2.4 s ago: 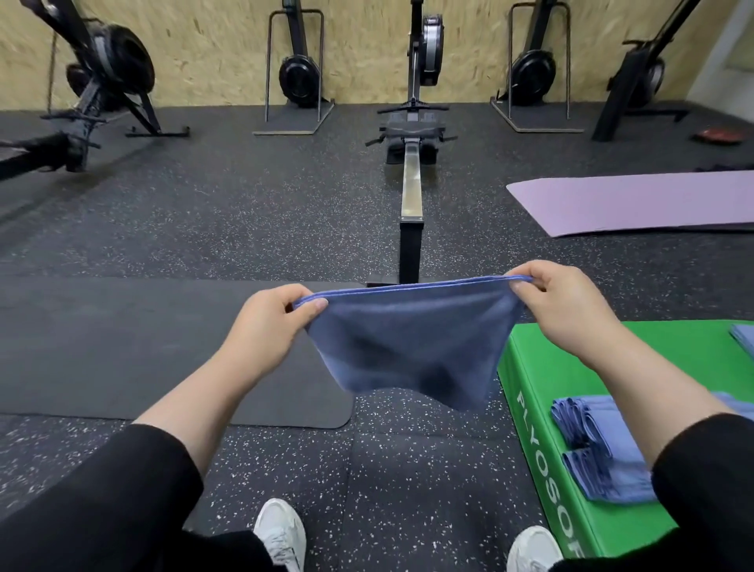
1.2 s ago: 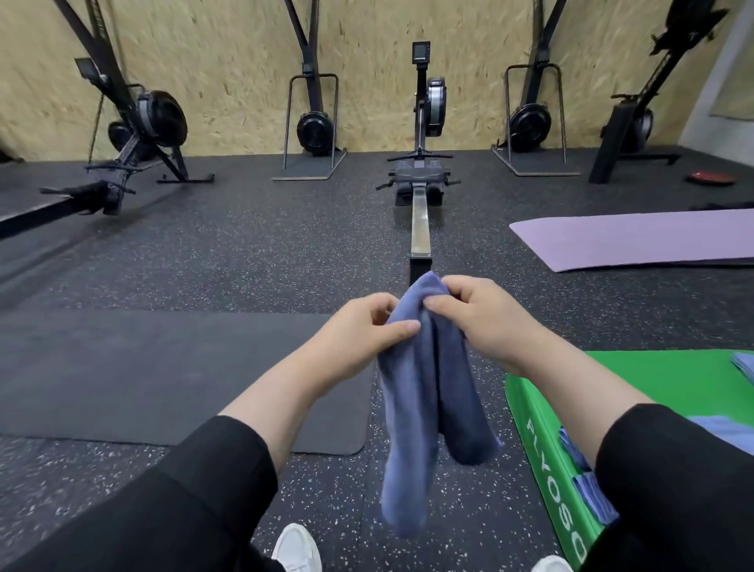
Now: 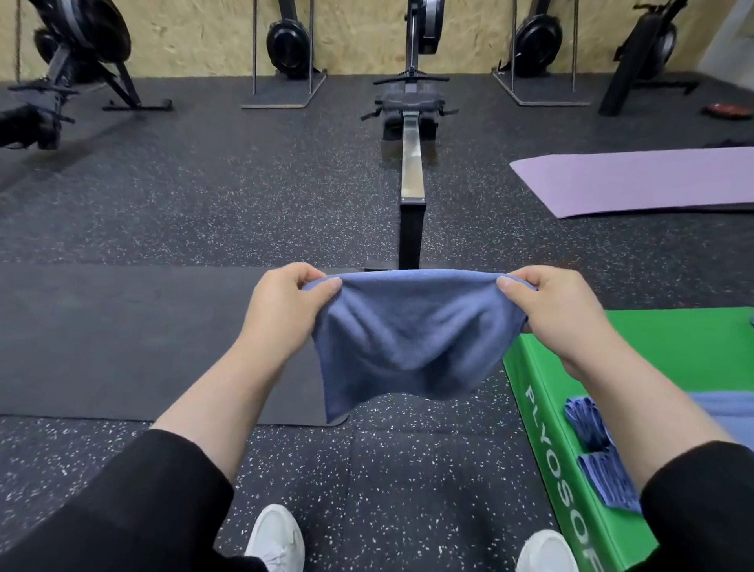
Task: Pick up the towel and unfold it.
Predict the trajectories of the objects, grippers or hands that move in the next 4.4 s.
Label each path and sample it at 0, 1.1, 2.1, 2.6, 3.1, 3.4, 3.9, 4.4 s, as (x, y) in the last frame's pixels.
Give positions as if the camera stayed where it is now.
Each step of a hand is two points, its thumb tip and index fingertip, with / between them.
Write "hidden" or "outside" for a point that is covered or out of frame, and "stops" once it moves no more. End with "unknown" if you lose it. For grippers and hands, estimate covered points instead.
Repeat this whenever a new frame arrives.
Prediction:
blue towel: (412, 333) (427, 333) (426, 351) (417, 347) (402, 331) (410, 337) (409, 319) (414, 344)
left hand: (334, 280)/(331, 291) (424, 296)/(431, 291) (401, 335)/(391, 329) (384, 317)/(351, 327) (371, 306)/(342, 303) (373, 299)/(344, 303) (373, 280)/(355, 293) (406, 290)/(389, 300)
right hand: (497, 276)/(490, 286) (436, 303)/(406, 293) (455, 302)/(428, 293) (455, 303)/(431, 301) (455, 293)/(443, 299) (459, 289)/(451, 296) (455, 271)/(446, 281) (432, 288)/(422, 286)

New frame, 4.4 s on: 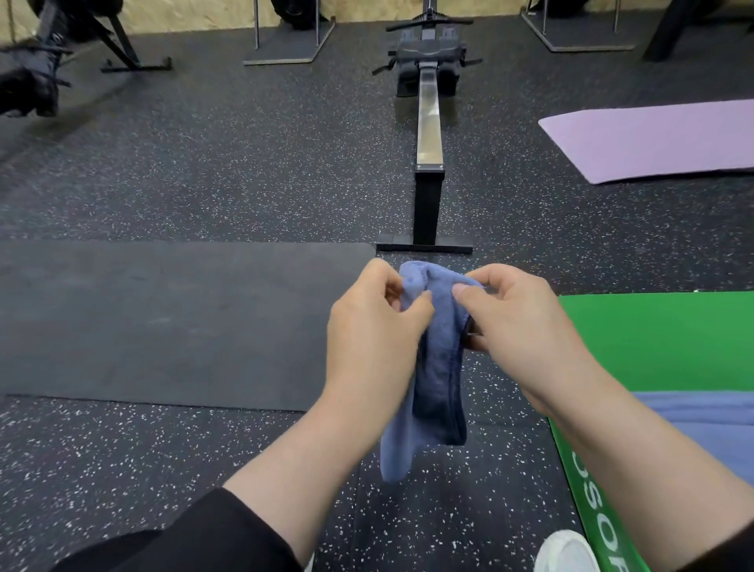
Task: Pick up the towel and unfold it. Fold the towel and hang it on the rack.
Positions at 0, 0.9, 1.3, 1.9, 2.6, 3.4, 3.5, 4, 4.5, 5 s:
blue towel: (432, 360) (436, 338) (432, 363) (464, 348) (478, 391) (412, 318) (416, 313) (457, 327) outside hidden
left hand: (424, 292)/(402, 306) (442, 315)/(438, 320) (452, 386)/(436, 356) (406, 440)/(403, 397) (454, 396)/(457, 364) (403, 313)/(428, 321) (402, 310)/(432, 318) (447, 363)/(436, 273) outside unknown
right hand: (457, 290)/(444, 285) (465, 286)/(456, 268) (493, 254)/(488, 254) (560, 245)/(554, 252) (499, 274)/(493, 262) (420, 376)/(426, 327) (436, 364)/(429, 306) (481, 337)/(460, 303) outside unknown

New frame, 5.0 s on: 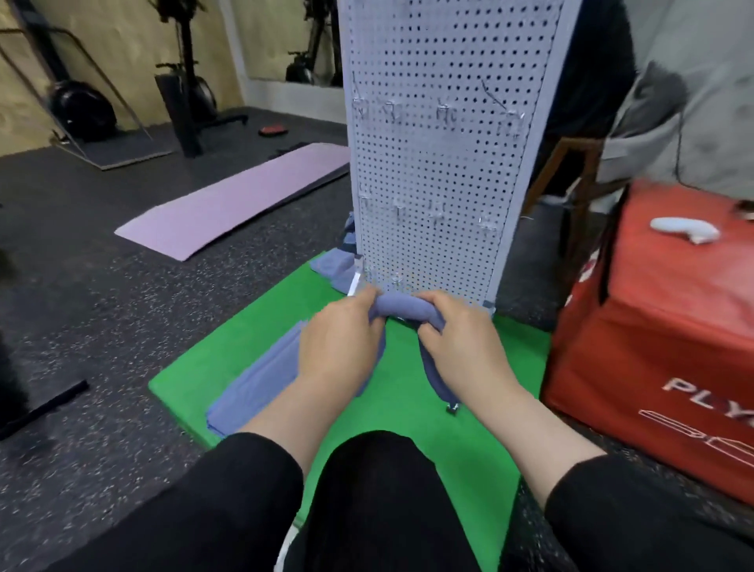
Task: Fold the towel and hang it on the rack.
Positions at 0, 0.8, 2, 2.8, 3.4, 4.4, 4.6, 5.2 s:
blue towel: (403, 305) (444, 311) (450, 326) (449, 333) stops
blue towel: (262, 383) (262, 383) (262, 383) (262, 383) (298, 384) (320, 384) (345, 366) (401, 306)
left hand: (378, 311)/(378, 301) (424, 312)/(424, 305) (430, 353)/(436, 343) (407, 349)/(410, 341) (270, 354)/(265, 353) (303, 348)/(313, 349) (317, 314)/(324, 321) (364, 286)/(370, 291)
right hand: (426, 324)/(413, 299) (466, 328)/(460, 313) (448, 350)/(452, 335) (432, 358)/(443, 344) (299, 374)/(293, 355) (302, 343)/(307, 338) (322, 317)/(330, 319) (399, 292)/(392, 287)

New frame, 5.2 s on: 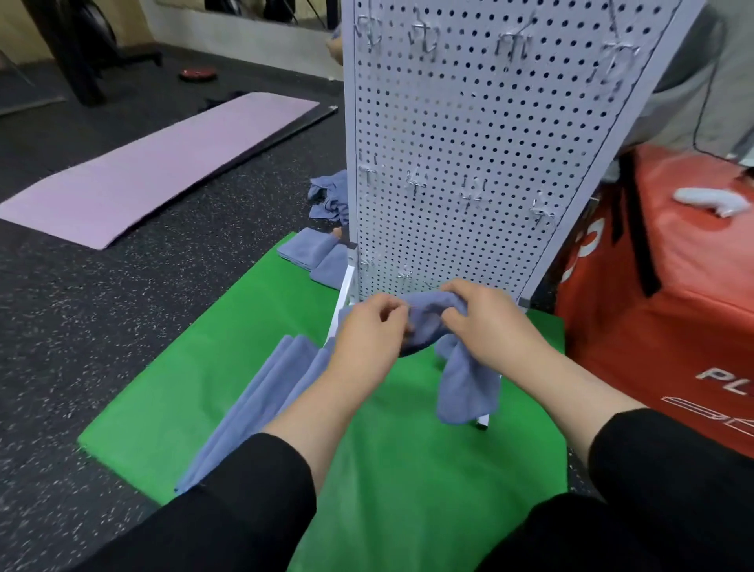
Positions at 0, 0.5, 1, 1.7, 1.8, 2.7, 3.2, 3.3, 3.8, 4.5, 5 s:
blue towel: (426, 316) (499, 289) (550, 235) (533, 248) (534, 250) (516, 265) stops
blue towel: (318, 366) (318, 366) (318, 366) (318, 366) (318, 366) (318, 366) (318, 366) (309, 428) (333, 414) (412, 343) (429, 320)
left hand: (403, 309)/(411, 314) (487, 290)/(482, 279) (534, 234)/(541, 217) (512, 260)/(521, 222) (522, 270)/(522, 222) (360, 356)/(361, 352) (277, 419)/(271, 426) (280, 425)/(273, 430) (321, 401)/(318, 410) (394, 335)/(393, 333) (417, 314)/(408, 311)
right hand: (453, 315)/(438, 306) (523, 304)/(507, 286) (585, 252)/(576, 225) (556, 267)/(559, 228) (547, 272)/(559, 231) (420, 394)/(421, 377) (315, 429)/(305, 403) (316, 431)/(305, 404) (327, 402)/(332, 384) (431, 346)/(417, 332) (427, 338)/(430, 302)

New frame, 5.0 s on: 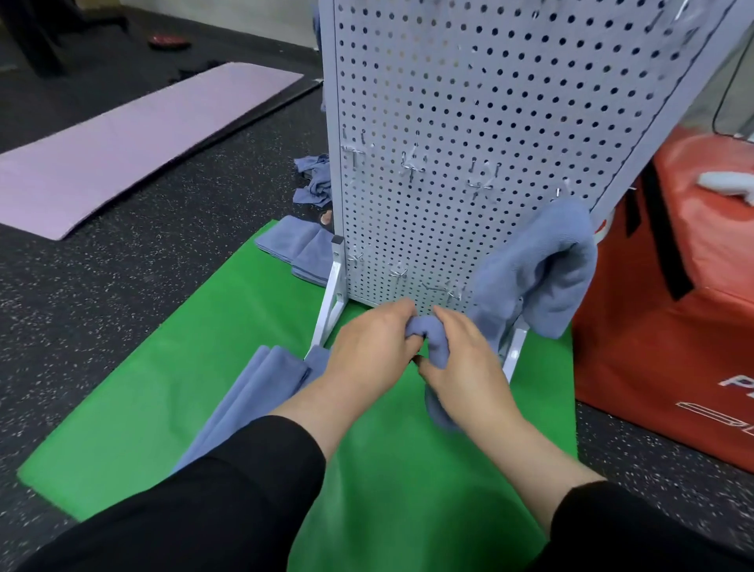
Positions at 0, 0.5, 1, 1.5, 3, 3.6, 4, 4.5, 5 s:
blue towel: (426, 329) (420, 310) (422, 276) (429, 285) (426, 302) stops
blue towel: (250, 403) (250, 403) (250, 403) (250, 403) (250, 403) (250, 403) (247, 431) (279, 425) (333, 337)
left hand: (414, 330)/(403, 328) (399, 323)/(397, 314) (396, 286)/(404, 286) (411, 294)/(417, 295) (354, 334)/(364, 331) (224, 428)/(216, 424) (236, 432)/(222, 429) (273, 355)/(282, 372) (299, 336)/(322, 356)
right hand: (426, 358)/(429, 313) (440, 318)/(433, 292) (444, 285)/(442, 261) (446, 297)/(442, 275) (399, 320)/(402, 294) (273, 441)/(263, 410) (266, 443)/(257, 408) (276, 376)/(294, 368) (351, 352)/(338, 339)

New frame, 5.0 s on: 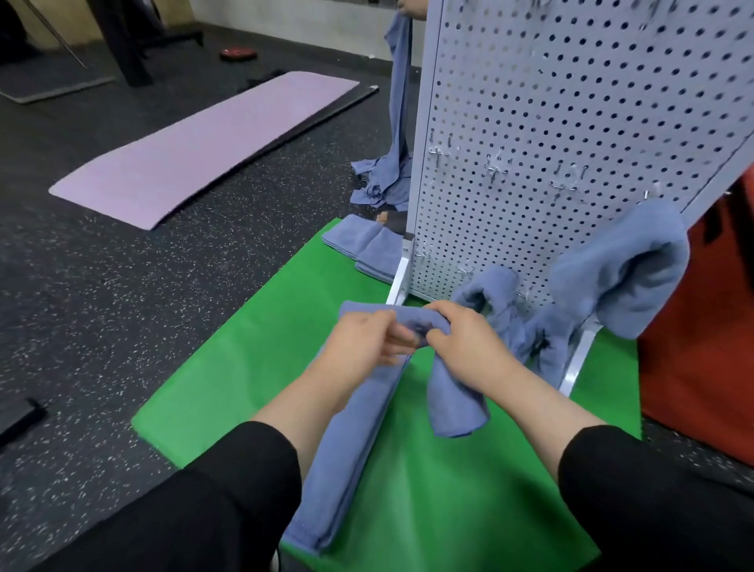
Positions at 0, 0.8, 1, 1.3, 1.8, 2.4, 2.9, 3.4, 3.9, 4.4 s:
blue towel: (418, 322) (422, 276) (417, 254) (419, 249) (409, 251) (418, 273) (420, 280) stops
blue towel: (310, 373) (310, 373) (310, 373) (310, 373) (310, 373) (310, 373) (310, 373) (310, 373) (310, 373) (302, 404)
left hand: (393, 317)/(412, 336) (405, 279)/(398, 274) (392, 257)/(392, 249) (392, 256)/(399, 241) (389, 251)/(391, 239) (403, 290)/(408, 274) (408, 313)/(409, 297) (368, 309)/(355, 322) (302, 386)/(292, 379) (301, 410)/(285, 417)
right hand: (435, 336)/(422, 324) (434, 293)/(435, 269) (437, 269)/(436, 250) (439, 260)/(435, 245) (428, 267)/(424, 255) (426, 281)/(426, 271) (423, 307)/(427, 292) (410, 337)/(412, 324) (357, 405)/(348, 387) (341, 423)/(315, 392)

